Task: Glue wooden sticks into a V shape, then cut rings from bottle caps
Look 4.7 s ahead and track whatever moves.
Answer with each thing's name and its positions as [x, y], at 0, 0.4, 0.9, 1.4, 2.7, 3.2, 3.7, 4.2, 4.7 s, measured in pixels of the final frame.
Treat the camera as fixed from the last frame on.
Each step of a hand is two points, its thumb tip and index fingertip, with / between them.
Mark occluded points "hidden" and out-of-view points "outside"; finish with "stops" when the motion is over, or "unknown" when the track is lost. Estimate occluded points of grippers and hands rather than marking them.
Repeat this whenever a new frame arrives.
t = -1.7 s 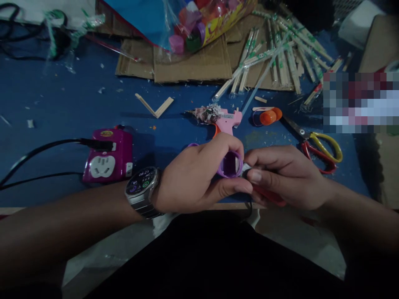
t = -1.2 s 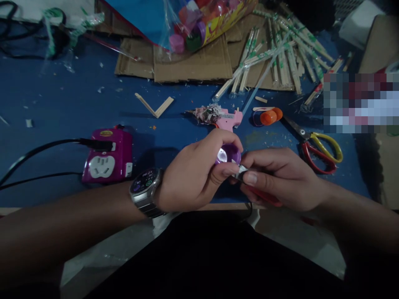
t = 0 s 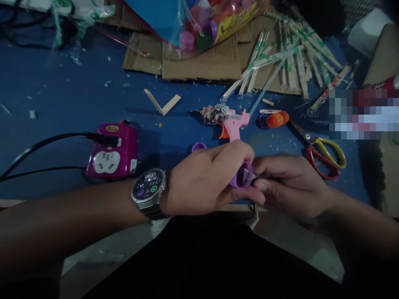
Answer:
purple bottle cap: [242, 175] [242, 176] [239, 181] [243, 155] [240, 173] [239, 182] [238, 188] [239, 175] [239, 184]
red and black utility knife: [257, 181] [257, 180] [255, 181] [269, 191] [270, 198] [255, 183] [256, 186] [259, 182] [270, 203]
left hand: [278, 209]/[249, 166] [278, 213]/[250, 169] [272, 214]/[246, 180] [269, 182]/[255, 149] [276, 202]/[248, 166] [277, 215]/[248, 174] [275, 214]/[249, 182] [275, 205]/[247, 168] [270, 219]/[248, 181]
right hand: [251, 193]/[254, 197] [252, 190]/[255, 196] [253, 191]/[256, 197] [252, 185]/[255, 189] [252, 185]/[259, 196] [250, 197]/[256, 204] [252, 201]/[256, 207] [252, 197]/[261, 203] [254, 199]/[256, 205]

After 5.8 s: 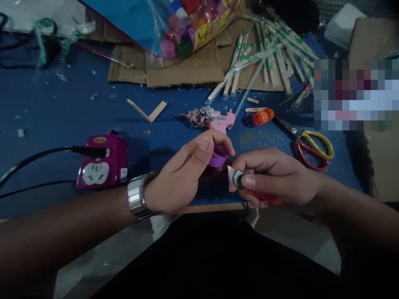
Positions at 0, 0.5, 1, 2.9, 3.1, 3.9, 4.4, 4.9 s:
purple bottle cap: [217, 159] [218, 167] [225, 171] [220, 180] [208, 145] [214, 144] [218, 146] [219, 142]
red and black utility knife: [257, 192] [255, 164] [255, 164] [262, 168] [260, 169] [265, 184] [272, 184] [277, 181]
left hand: [220, 142]/[233, 155] [220, 131]/[235, 146] [228, 142]/[244, 153] [230, 166]/[231, 140] [207, 129]/[222, 139] [218, 143]/[235, 127] [222, 153]/[235, 132] unknown
right hand: [241, 181]/[234, 192] [234, 185]/[231, 166] [233, 179]/[236, 176] [264, 161]/[245, 154] [256, 157]/[252, 161] [242, 162]/[238, 164] [241, 156]/[238, 160] [238, 152]/[240, 150]

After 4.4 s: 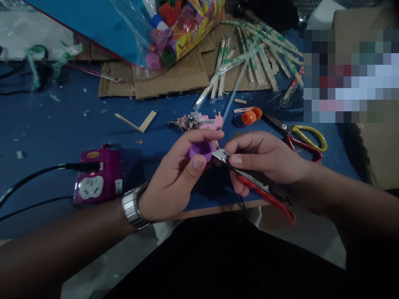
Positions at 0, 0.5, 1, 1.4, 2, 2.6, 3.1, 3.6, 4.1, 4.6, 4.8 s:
purple bottle cap: [202, 151] [203, 147] [205, 143] [203, 142] [202, 141] [209, 146] [208, 147] [207, 144] [207, 144] [204, 141] [203, 140]
red and black utility knife: [257, 184] [262, 181] [264, 180] [265, 181] [264, 178] [263, 184] [264, 185] [252, 189] [254, 188] stops
thin purple plastic ring: hidden hidden hidden hidden hidden [212, 143] [213, 143] [214, 138] [214, 138] [212, 136] [211, 135]
right hand: [224, 159]/[225, 162] [222, 155]/[226, 153] [223, 152]/[229, 148] [224, 151]/[229, 148] [225, 149]/[230, 146] [221, 150]/[228, 149] [222, 151]/[229, 151] [223, 153]/[226, 148] stops

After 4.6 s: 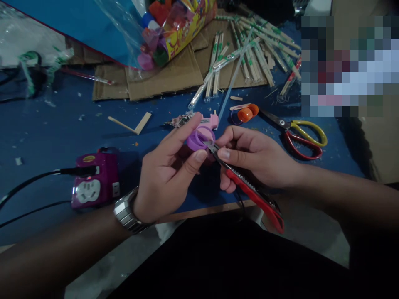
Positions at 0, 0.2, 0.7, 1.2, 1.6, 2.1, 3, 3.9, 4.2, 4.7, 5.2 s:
purple bottle cap: [198, 141] [196, 140] [195, 139] [199, 142] [195, 138] [197, 140] [203, 154] [204, 163] [203, 165] [203, 167] [203, 169]
red and black utility knife: [248, 185] [249, 185] [251, 186] [251, 186] [250, 186] [249, 185] [246, 166] [246, 162] [246, 164] [244, 164] [246, 176]
thin purple plastic ring: [205, 135] [204, 135] [204, 135] [206, 137] [202, 133] [204, 136] [210, 153] [212, 154] [212, 156] [212, 157] [212, 160]
left hand: [206, 154]/[199, 115] [206, 154]/[199, 115] [204, 150]/[199, 112] [207, 155]/[203, 116] [202, 152]/[195, 111] [206, 155]/[198, 113] [210, 162]/[206, 146] [216, 172]/[212, 164] [216, 174]/[212, 168] [214, 174]/[209, 168] [218, 178]/[210, 171]
right hand: [213, 151]/[222, 146] [213, 151]/[223, 146] [214, 150]/[221, 148] [212, 151]/[221, 147] [213, 150]/[221, 147] [212, 150]/[221, 147] [214, 171]/[214, 159] [217, 167]/[221, 167] [216, 165]/[222, 168] [215, 166]/[222, 169] [215, 180]/[228, 176]

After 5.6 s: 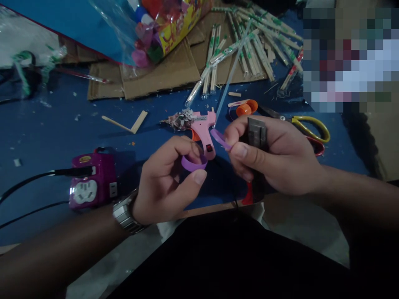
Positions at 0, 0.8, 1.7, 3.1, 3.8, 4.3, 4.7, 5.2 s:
purple bottle cap: [194, 164] [202, 191] [197, 211] [183, 166] [159, 162] [175, 173] [179, 179] [143, 173]
red and black utility knife: [256, 159] [254, 149] [166, 80] [212, 155] [215, 186] [228, 167] [218, 174] [242, 155]
thin purple plastic ring: [220, 140] [222, 121] hidden [165, 115] stops
left hand: [206, 176]/[200, 165] [219, 207]/[209, 193] [222, 223]/[206, 207] [205, 175]/[200, 169] [202, 176]/[187, 170] [205, 183]/[194, 178] [200, 186]/[199, 183] [191, 177]/[184, 173]
right hand: [227, 152]/[234, 150] [223, 140]/[229, 133] [165, 99]/[164, 99] [198, 163]/[197, 168] [204, 178]/[197, 188] [200, 171]/[188, 172] [202, 174]/[196, 183] [223, 158]/[226, 169]

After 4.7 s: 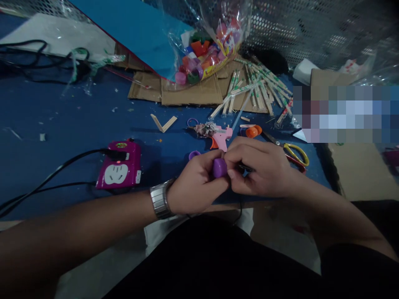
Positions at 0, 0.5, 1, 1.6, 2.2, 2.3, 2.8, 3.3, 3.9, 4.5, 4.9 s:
purple bottle cap: [219, 168] [209, 156] [233, 187] [184, 169] [180, 161] [180, 161] [180, 161] [180, 161] [180, 161] hidden hidden
red and black utility knife: [246, 169] [264, 156] hidden hidden hidden hidden hidden [267, 124] [255, 148] [244, 155] [245, 164]
orange bottle cap: [251, 132] [251, 132] [251, 132] [251, 132] [251, 132] [251, 132] [251, 131] [254, 126] [216, 153] [212, 140] [217, 145]
left hand: [227, 178]/[227, 175] [235, 164]/[220, 166] [235, 177]/[226, 194] outside/[220, 233] [248, 289]/[224, 234] [250, 280]/[225, 232] [245, 234]/[230, 218] [245, 189]/[239, 174] [217, 153]/[222, 156] [198, 127]/[216, 144] [207, 137]/[224, 144]
right hand: [231, 168]/[229, 173] [249, 159]/[253, 165] [234, 191]/[219, 174] [188, 176]/[186, 163] [201, 160]/[197, 141] [221, 142]/[221, 134] [253, 136]/[250, 130] [260, 126]/[249, 122] [236, 152]/[232, 140] [247, 146]/[227, 160] [240, 166]/[231, 169]

